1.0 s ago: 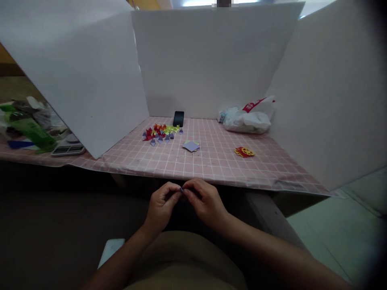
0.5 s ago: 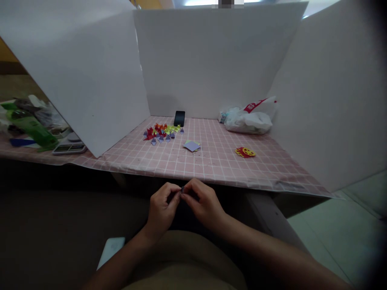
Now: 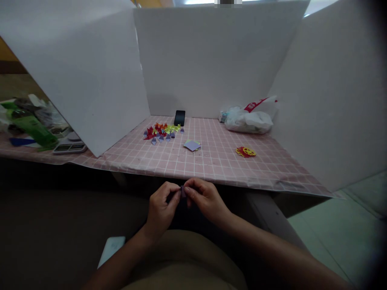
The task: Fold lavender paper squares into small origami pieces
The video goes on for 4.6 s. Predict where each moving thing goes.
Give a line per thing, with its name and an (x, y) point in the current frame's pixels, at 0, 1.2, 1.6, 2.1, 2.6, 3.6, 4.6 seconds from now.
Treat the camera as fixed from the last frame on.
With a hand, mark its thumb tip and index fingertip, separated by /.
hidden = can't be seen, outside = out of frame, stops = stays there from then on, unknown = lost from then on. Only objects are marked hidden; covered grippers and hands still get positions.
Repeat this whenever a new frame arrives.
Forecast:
folded lavender origami paper: (183, 192) (184, 186) (183, 190) (182, 189) (184, 194) (185, 203) (182, 198)
right hand: (185, 189)/(185, 194) (186, 189)/(187, 188) (185, 191)/(190, 190) (185, 195)/(187, 193) (188, 196)/(192, 201) (182, 193)/(189, 199) (180, 195)/(185, 201)

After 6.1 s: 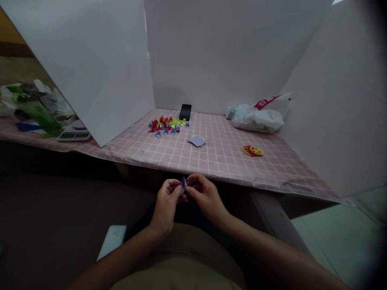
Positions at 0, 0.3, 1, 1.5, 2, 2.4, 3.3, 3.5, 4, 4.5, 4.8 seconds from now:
folded lavender origami paper: (184, 185) (185, 185) (185, 187) (185, 191) (184, 192) (185, 192) (185, 196) stops
left hand: (185, 184)/(181, 185) (187, 187)/(184, 184) (187, 188)/(188, 183) (187, 190)/(186, 183) (184, 186)/(186, 185) (186, 187)/(187, 187) (186, 188)/(188, 192) stops

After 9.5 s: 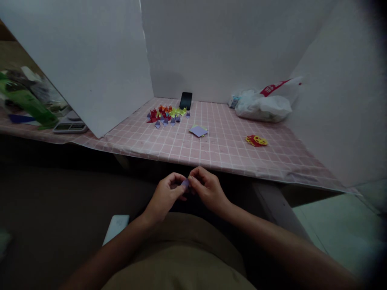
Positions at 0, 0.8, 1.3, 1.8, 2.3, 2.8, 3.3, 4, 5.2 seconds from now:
folded lavender origami paper: (186, 185) (185, 179) (185, 179) (185, 179) (182, 178) (180, 176) (182, 179) (184, 187) (188, 186)
left hand: (190, 182)/(188, 183) (186, 181)/(186, 176) (186, 182)/(183, 173) (186, 182)/(184, 175) (181, 177)/(177, 169) (182, 177)/(182, 180) (182, 177)/(183, 180) (187, 182)/(186, 187) (192, 187)/(187, 193)
right hand: (189, 178)/(190, 181) (190, 177)/(190, 180) (190, 184)/(186, 189) (191, 180)/(191, 184) (188, 179)/(191, 183) (185, 182)/(188, 186) (186, 178)/(187, 182) (185, 181)/(189, 185) (188, 176)/(194, 182)

